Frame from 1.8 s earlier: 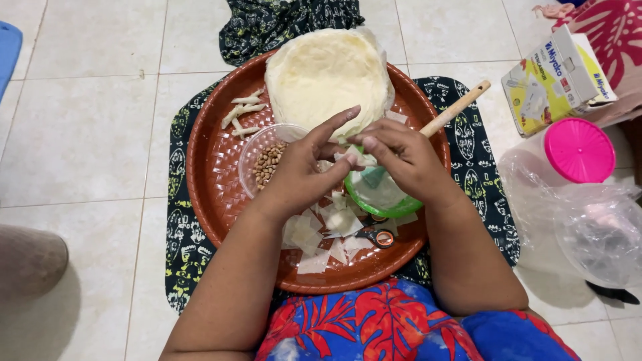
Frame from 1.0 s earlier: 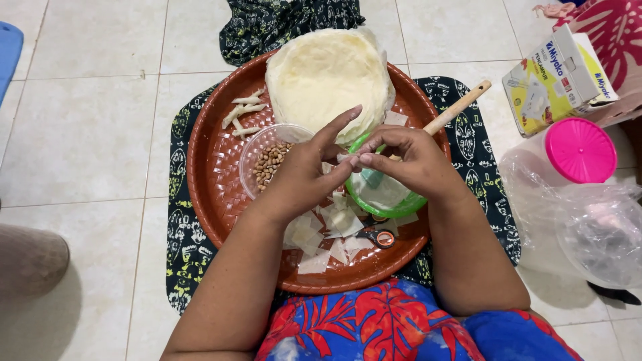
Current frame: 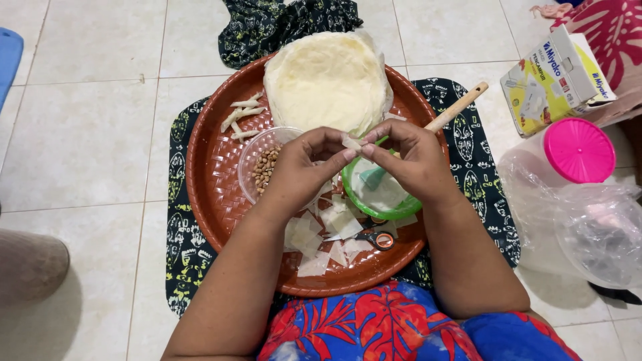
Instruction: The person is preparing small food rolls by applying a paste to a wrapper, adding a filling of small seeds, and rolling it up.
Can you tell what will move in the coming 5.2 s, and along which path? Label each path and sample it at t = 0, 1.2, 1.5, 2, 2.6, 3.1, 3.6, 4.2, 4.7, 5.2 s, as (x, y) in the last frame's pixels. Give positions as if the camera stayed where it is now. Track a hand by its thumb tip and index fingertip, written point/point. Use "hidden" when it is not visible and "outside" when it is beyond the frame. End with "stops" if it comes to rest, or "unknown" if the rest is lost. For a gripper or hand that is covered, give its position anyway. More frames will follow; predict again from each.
wooden-handled teal silicone brush: (427, 130) (422, 131) (482, 137) (493, 151) (498, 155) (492, 158) (507, 155) (503, 158) (498, 155) (449, 134)
small rolled pastry wrapper: (352, 144) (353, 153) (356, 158) (360, 164) (361, 166) (362, 166) (360, 169) (363, 172) (361, 171) (365, 161)
left hand: (354, 158)/(351, 137) (353, 161)/(347, 157) (351, 166)/(349, 161) (357, 170)/(352, 167) (360, 175)/(355, 173) (360, 175)/(355, 173) (360, 177)/(354, 174) (360, 179)/(355, 176) (359, 178)/(354, 174) (361, 171)/(359, 165)
right hand: (363, 151)/(362, 145) (421, 117)/(412, 123) (512, 125)/(496, 119) (517, 149)/(509, 140) (532, 154)/(521, 141) (511, 160)/(501, 148) (540, 154)/(531, 141) (520, 159)/(513, 145) (526, 153)/(519, 141) (466, 112)/(455, 98)

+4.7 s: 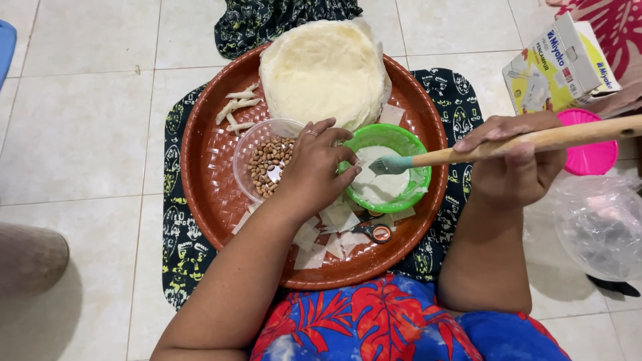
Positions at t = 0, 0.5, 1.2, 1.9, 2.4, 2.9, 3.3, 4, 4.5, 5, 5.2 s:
wooden-handled teal silicone brush: (494, 147) (445, 127) (420, 119) stops
small rolled pastry wrapper: (357, 164) (360, 155) (353, 138) (357, 146) (355, 147) (353, 148) (348, 146) (349, 146) stops
left hand: (355, 171)/(350, 168) (357, 164)/(354, 159) (357, 152)/(356, 146) (356, 155)/(351, 149) (356, 155)/(351, 150) (357, 154)/(349, 150) (360, 156)/(346, 150) (360, 159)/(343, 151) (362, 161)/(352, 144) stops
right hand: (523, 146)/(517, 133) (463, 103)/(453, 90) (452, 86)/(488, 58) (367, 148)/(365, 140) (362, 147)/(363, 143) (358, 148)/(360, 143) (358, 153)/(355, 146) (352, 156)/(354, 149) (358, 157)/(359, 149) stops

